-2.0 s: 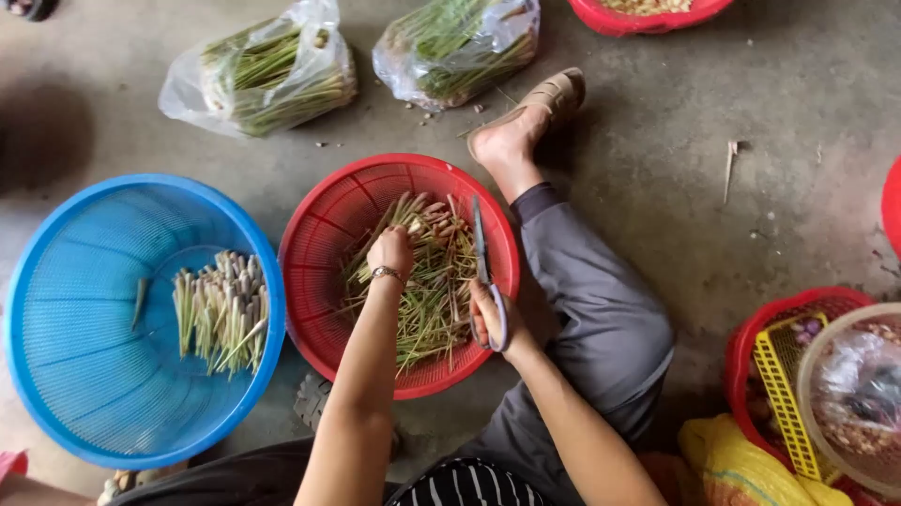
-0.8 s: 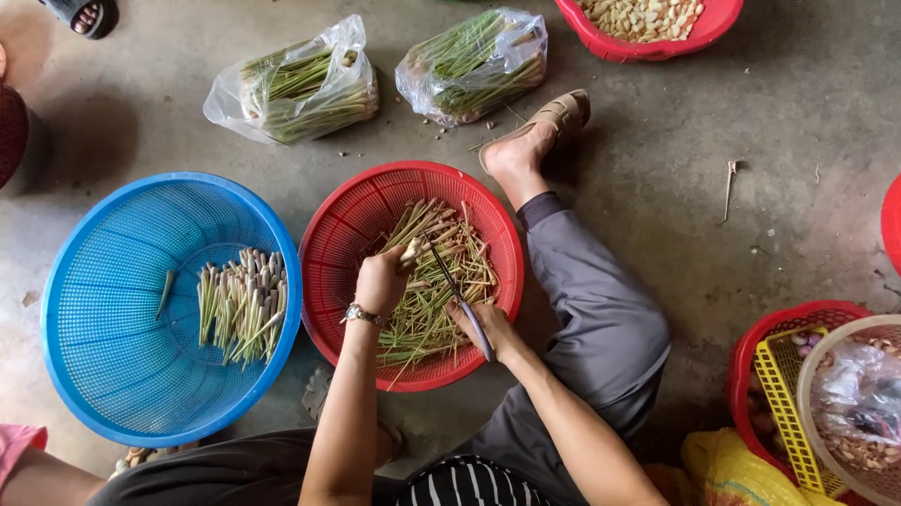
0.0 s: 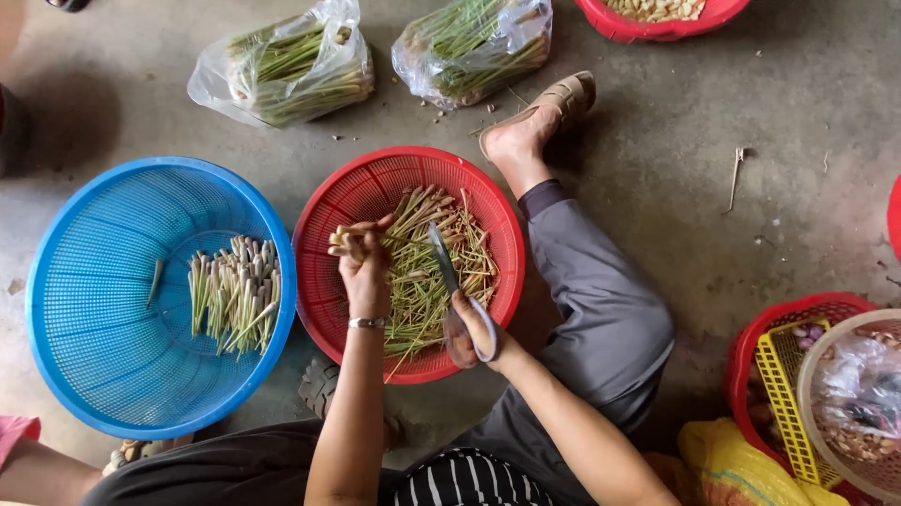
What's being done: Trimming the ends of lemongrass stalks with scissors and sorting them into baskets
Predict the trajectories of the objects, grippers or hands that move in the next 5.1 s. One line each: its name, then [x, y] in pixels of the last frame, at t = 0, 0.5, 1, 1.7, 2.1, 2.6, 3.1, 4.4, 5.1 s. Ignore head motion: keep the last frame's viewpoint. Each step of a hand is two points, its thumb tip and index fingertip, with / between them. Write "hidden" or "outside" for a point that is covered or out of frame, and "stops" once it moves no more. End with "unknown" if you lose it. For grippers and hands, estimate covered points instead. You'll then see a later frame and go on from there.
scissors with lavender handles: [455, 287] [498, 264] [467, 283] [467, 286] [484, 252] [437, 312] [505, 262] [462, 286] [507, 266]
bunch of lemongrass stalks: [358, 246] [443, 240] [396, 236] [393, 254] [426, 280] [329, 253] [411, 265] [345, 204] [432, 232]
left hand: [369, 229]/[376, 228] [452, 247]/[437, 244] [420, 241]/[410, 241] [416, 268]/[404, 265] [446, 303]/[435, 297] [336, 228]/[332, 223] [423, 273]/[406, 277] [363, 204]/[362, 198] [446, 236]/[436, 234]
right hand: [458, 281]/[468, 348] [493, 271]/[481, 308] [461, 289]/[465, 316] [450, 294]/[469, 319] [458, 282]/[460, 291] [450, 313]/[431, 354] [503, 265]/[489, 300] [470, 292]/[451, 336] [510, 271]/[488, 306]

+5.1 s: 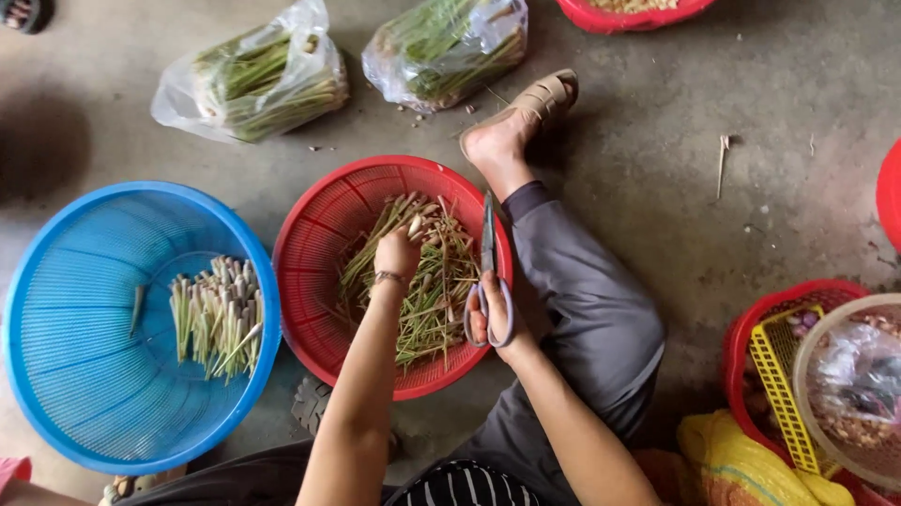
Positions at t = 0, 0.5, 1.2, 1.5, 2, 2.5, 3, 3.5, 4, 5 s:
scissors with lavender handles: [489, 264] [456, 284] [444, 290] [439, 295] [441, 295] [455, 273] [447, 288] [422, 301] [430, 296] [452, 240]
bunch of lemongrass stalks: [412, 231] [364, 229] [342, 236] [369, 248] [371, 255] [415, 278] [295, 250] [325, 269] [334, 255] [169, 290]
left hand: [426, 234]/[416, 232] [388, 225]/[385, 232] [354, 241]/[353, 231] [385, 265]/[376, 257] [387, 271]/[378, 265] [428, 300]/[416, 291] [304, 222]/[303, 213] [329, 249]/[341, 244] [348, 249]/[361, 242] [189, 270]/[154, 282]
right hand: [492, 270]/[471, 306] [449, 287]/[452, 315] [432, 296]/[453, 322] [430, 303]/[447, 329] [424, 309]/[453, 331] [433, 290]/[440, 286] [438, 296]/[442, 324] [431, 308]/[418, 347] [441, 303]/[427, 341] [454, 253]/[451, 289]

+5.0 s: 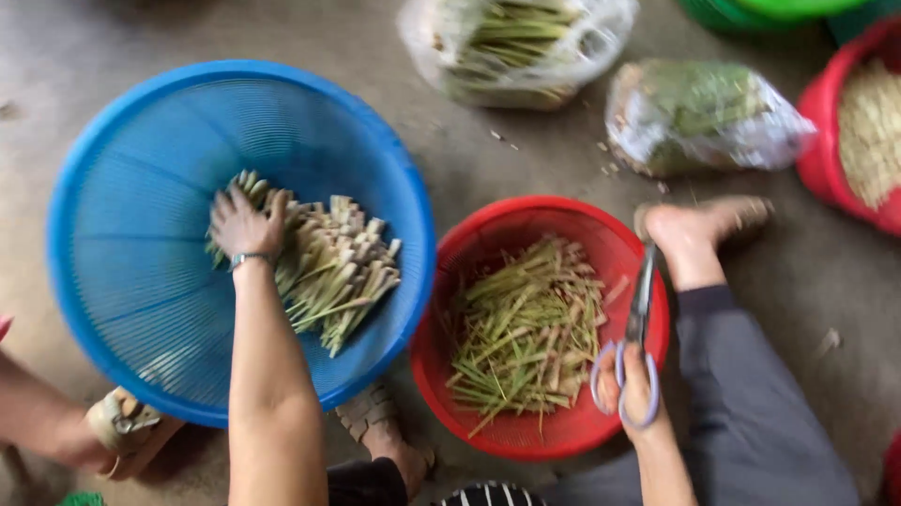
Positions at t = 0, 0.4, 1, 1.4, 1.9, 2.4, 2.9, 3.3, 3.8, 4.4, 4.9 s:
scissors with lavender handles: [635, 330] [647, 349] [657, 361] [651, 363] [625, 356] [580, 354] [557, 358] [584, 345] [590, 357] [616, 380] [574, 363]
bunch of lemongrass stalks: hidden hidden hidden hidden [479, 276] [534, 274] [526, 308] [544, 320] [570, 342] [499, 303] [550, 326]
left hand: [284, 194]/[229, 185] [335, 197]/[312, 173] [468, 287]/[458, 254] [461, 310]/[486, 283] [480, 283]/[476, 285] [527, 285]/[533, 272] [531, 329]/[543, 309] [551, 334]/[542, 319] [568, 375]/[567, 333] [478, 311]/[487, 301] [564, 339]/[556, 326]
right hand: [636, 347]/[604, 374] [606, 367]/[610, 366] [629, 373]/[623, 374] [624, 371]/[619, 371] [601, 367]/[596, 373] [577, 359]/[561, 381] [550, 371]/[549, 390] [559, 365]/[554, 367] [559, 384]/[561, 385] [584, 400]/[584, 407] [555, 396]/[557, 394]

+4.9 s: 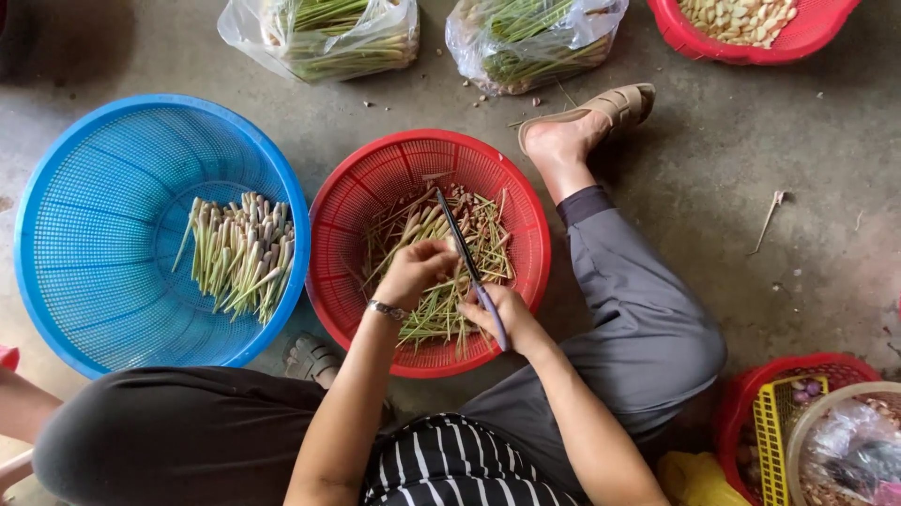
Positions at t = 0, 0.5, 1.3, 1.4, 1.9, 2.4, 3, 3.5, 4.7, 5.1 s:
scissors with lavender handles: [474, 278] [460, 297] [478, 277] [474, 280] [484, 273] [480, 272] [468, 282] [477, 277] [485, 277] [470, 280]
bunch of lemongrass stalks: [443, 249] [405, 229] [400, 226] [401, 217] [352, 202] [398, 216] [418, 241] [364, 206] [409, 218] [414, 241]
left hand: [456, 256]/[453, 249] [407, 231]/[397, 227] [404, 230]/[396, 233] [403, 227]/[403, 223] [358, 205]/[357, 195] [410, 226]/[402, 226] [433, 243]/[431, 230] [354, 195]/[362, 204] [423, 232]/[413, 224] [426, 254]/[424, 240]
right hand: [459, 309]/[469, 311] [466, 302]/[451, 331] [467, 276]/[478, 309] [464, 281]/[478, 312] [486, 277]/[464, 304] [474, 275]/[465, 297] [452, 292]/[468, 311] [479, 280]/[462, 312] [470, 279]/[480, 308] [451, 286]/[466, 303]

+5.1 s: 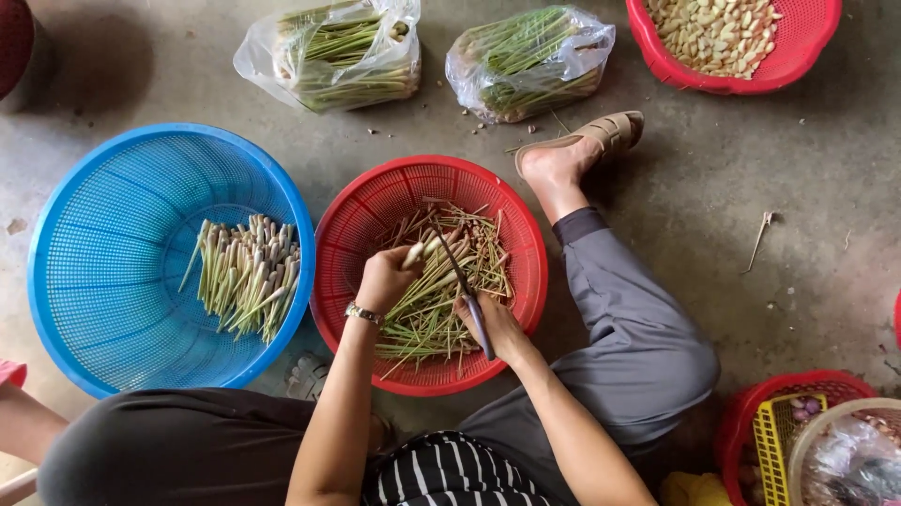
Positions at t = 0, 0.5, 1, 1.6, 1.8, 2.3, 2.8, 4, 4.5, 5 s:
scissors with lavender handles: [467, 294] [470, 290] [448, 301] [489, 282] [482, 287] [446, 296] [462, 300] [481, 293] [478, 291] [462, 296]
bunch of lemongrass stalks: [412, 256] [405, 243] [380, 234] [420, 244] [401, 236] [360, 242] [397, 248] [409, 255] [391, 247] [383, 237]
left hand: [425, 268]/[422, 255] [407, 251]/[404, 247] [379, 234]/[386, 234] [418, 256]/[412, 255] [406, 247]/[404, 248] [375, 232]/[372, 230] [402, 253]/[405, 245] [416, 271]/[405, 268] [392, 261]/[385, 260] [392, 244]/[396, 244]
right hand: [449, 300]/[464, 317] [456, 301]/[469, 323] [456, 295]/[434, 337] [475, 282]/[477, 315] [469, 287]/[475, 322] [452, 299]/[445, 343] [449, 304]/[455, 320] [467, 292]/[475, 324] [464, 292]/[473, 325] [452, 300]/[462, 329]

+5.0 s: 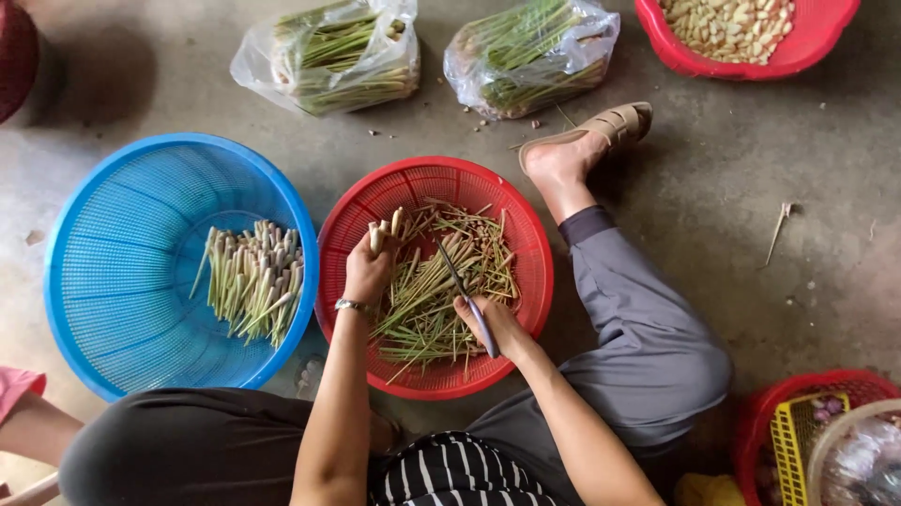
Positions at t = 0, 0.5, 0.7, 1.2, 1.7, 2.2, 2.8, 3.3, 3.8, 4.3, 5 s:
scissors with lavender handles: [465, 294] [457, 291] [459, 294] [442, 315] [481, 285] [487, 271] [465, 292] [465, 295] [466, 296] [495, 263] [485, 277]
bunch of lemongrass stalks: [383, 236] [401, 262] [406, 262] [336, 250] [389, 223] [411, 247] [378, 252] [411, 262] [405, 266] [421, 272] [395, 255]
left hand: [392, 243]/[396, 243] [414, 277]/[412, 266] [417, 271]/[411, 272] [338, 229]/[337, 222] [400, 213]/[402, 208] [417, 270]/[410, 262] [393, 260]/[389, 254] [422, 281]/[416, 276] [422, 287]/[417, 281] [432, 290]/[433, 279] [418, 265]/[407, 262]
right hand: [454, 298]/[466, 327] [448, 302]/[463, 324] [443, 309]/[466, 330] [450, 318]/[439, 350] [473, 287]/[470, 322] [494, 274]/[475, 311] [458, 298]/[464, 325] [458, 301]/[463, 325] [450, 307]/[474, 332] [469, 282]/[472, 288] [469, 300]/[483, 306]

